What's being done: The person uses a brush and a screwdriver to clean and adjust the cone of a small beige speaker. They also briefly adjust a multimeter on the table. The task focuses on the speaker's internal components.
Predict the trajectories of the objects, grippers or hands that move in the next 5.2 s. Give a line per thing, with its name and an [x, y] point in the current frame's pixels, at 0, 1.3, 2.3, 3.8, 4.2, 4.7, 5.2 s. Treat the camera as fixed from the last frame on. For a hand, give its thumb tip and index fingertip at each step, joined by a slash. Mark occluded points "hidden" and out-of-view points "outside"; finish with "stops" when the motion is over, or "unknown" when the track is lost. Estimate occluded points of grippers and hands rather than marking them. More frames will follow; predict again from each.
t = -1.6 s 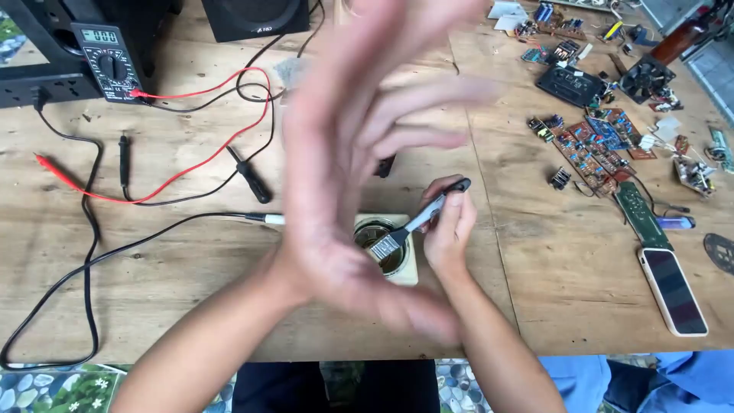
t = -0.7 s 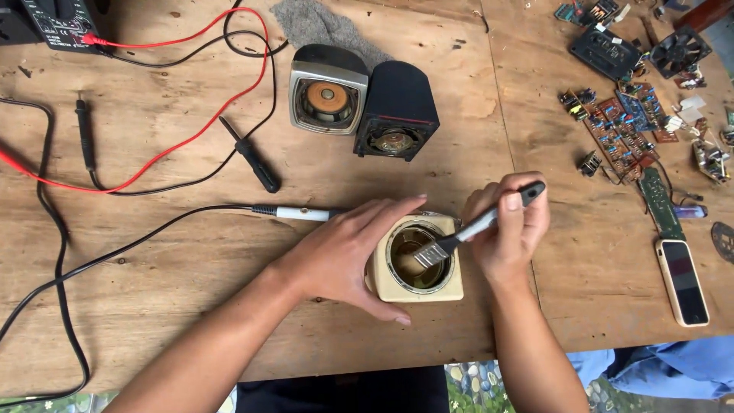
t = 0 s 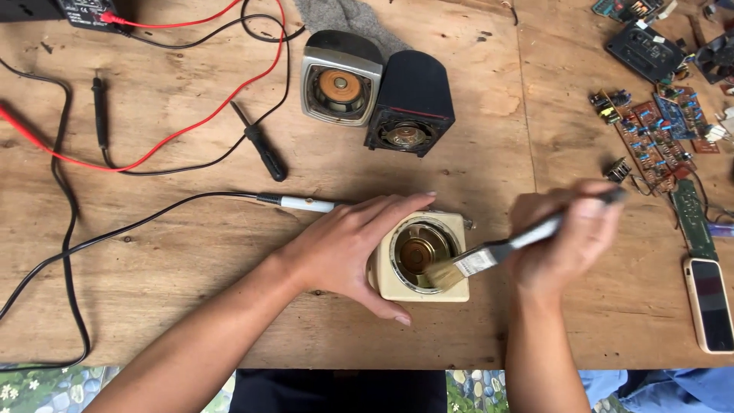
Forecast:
black-handled paintbrush: [510, 244] [488, 142] stops
black-handled screwdriver: [259, 142] [259, 142] [257, 128] [440, 250] [424, 260] stops
left hand: [406, 323]/[428, 196] [398, 323]/[421, 204] [278, 142]/[251, 148] [410, 331]/[432, 215] [407, 330]/[428, 217] [408, 321]/[429, 216] [407, 318]/[428, 212]
right hand: [585, 207]/[578, 207] [483, 179]/[492, 153] [502, 163]/[499, 149] [438, 250]/[436, 231] [421, 257]/[416, 243] [414, 264]/[446, 229] [446, 274]/[443, 261]

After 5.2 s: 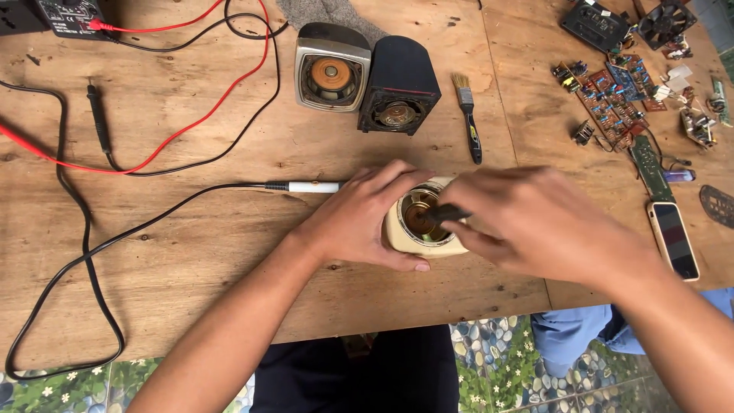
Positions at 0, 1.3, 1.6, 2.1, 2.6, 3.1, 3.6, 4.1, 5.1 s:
black-handled screwdriver: [438, 215] [435, 194] [441, 200] hidden hidden hidden [438, 186] hidden hidden
small beige speaker: [425, 218] [423, 217] [423, 218] [422, 219] [427, 221] [424, 224] [424, 220] [405, 224] [423, 223]
right hand: [455, 226]/[451, 215] [449, 202]/[471, 179] [449, 232]/[474, 197] [422, 213]/[448, 188] [406, 168]/[437, 165] [403, 193]/[451, 197] [433, 146]/[466, 176] [411, 178]/[448, 204] [467, 227]/[459, 225]

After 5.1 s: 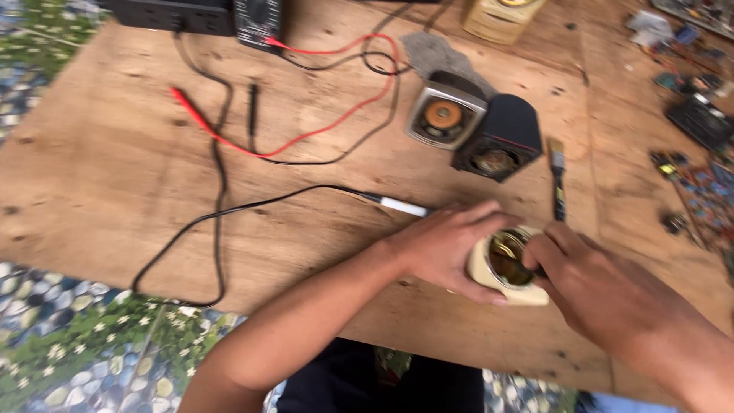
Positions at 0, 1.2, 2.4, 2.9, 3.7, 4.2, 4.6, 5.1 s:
black-handled screwdriver: hidden [541, 240] [653, 217] [526, 212] [533, 220] stops
black digital multimeter: [260, 21] [260, 21] [260, 21] [263, 5] stops
left hand: [500, 307]/[524, 224] [504, 305]/[522, 225] [500, 300]/[521, 211] [254, 20]/[258, 9] [261, 8]/[253, 8] [261, 9]/[250, 7] [261, 10]/[249, 6] [248, 23]/[251, 10]
right hand: [550, 278]/[542, 274] [550, 256]/[549, 234] [633, 229]/[640, 191] [513, 245]/[508, 232] [521, 250]/[511, 234] stops

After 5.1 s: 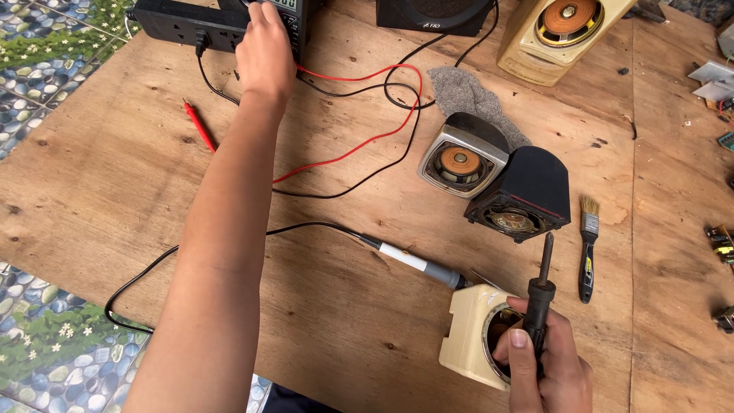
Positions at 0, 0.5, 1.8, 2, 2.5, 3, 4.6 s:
left hand: [268, 40]/[272, 27] [272, 40]/[275, 27] [273, 44]/[284, 40] [267, 44]/[280, 36] [270, 42]/[278, 32] [284, 30]/[271, 31] unknown

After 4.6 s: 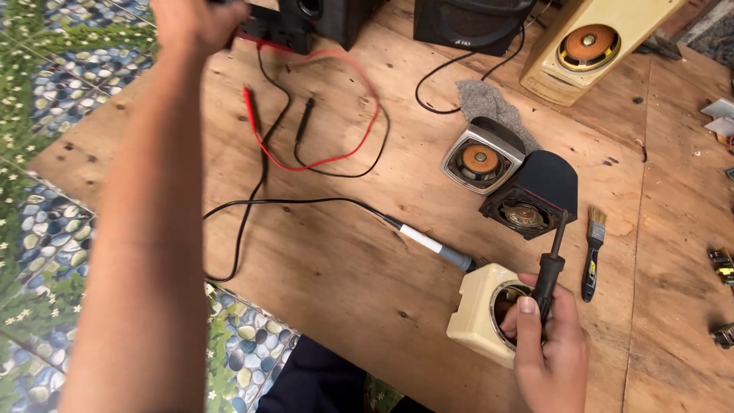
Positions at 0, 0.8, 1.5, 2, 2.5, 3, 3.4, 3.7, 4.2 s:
black-handled screwdriver: [550, 268] [552, 267] [725, 229] [588, 277] [555, 274] [539, 280] [532, 277] stops
small beige speaker: [491, 313] [491, 313] [514, 324] [514, 297] [507, 303] stops
right hand: [529, 301]/[524, 282] [531, 297]/[524, 278] outside [594, 293]/[592, 261] [553, 292]/[557, 264] [541, 295]/[545, 268] [534, 292]/[535, 270] stops

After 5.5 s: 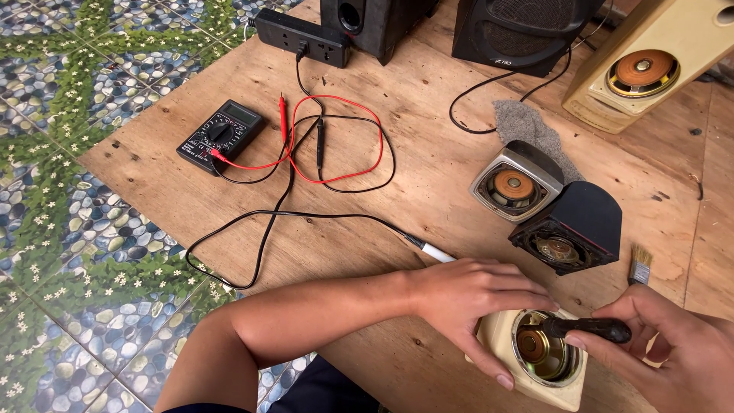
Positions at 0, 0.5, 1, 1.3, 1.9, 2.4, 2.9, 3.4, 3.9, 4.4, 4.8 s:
black-handled screwdriver: [564, 328] [563, 329] [562, 329] [562, 329] [552, 338] [477, 382] hidden hidden hidden hidden hidden
small beige speaker: [536, 352] [536, 352] [536, 352] [536, 352] [532, 354] [573, 359] [546, 355] stops
left hand: [505, 385]/[554, 308] [505, 386]/[554, 310] [504, 386]/[554, 309] [504, 387]/[553, 309] [503, 390]/[552, 311] [495, 405]/[541, 344] [494, 401]/[550, 334] [509, 384]/[550, 334] [508, 381]/[551, 334] [508, 382]/[549, 332] [503, 392]/[549, 331]
right hand: [573, 335]/[598, 331] [572, 337]/[598, 329] [572, 339]/[600, 331] [572, 339]/[602, 336] [550, 353]/[578, 344] [488, 367]/[499, 370] [527, 355]/[511, 359] [522, 363]/[498, 351] [517, 361]/[498, 350] [508, 364]/[496, 343] [514, 364]/[503, 355]

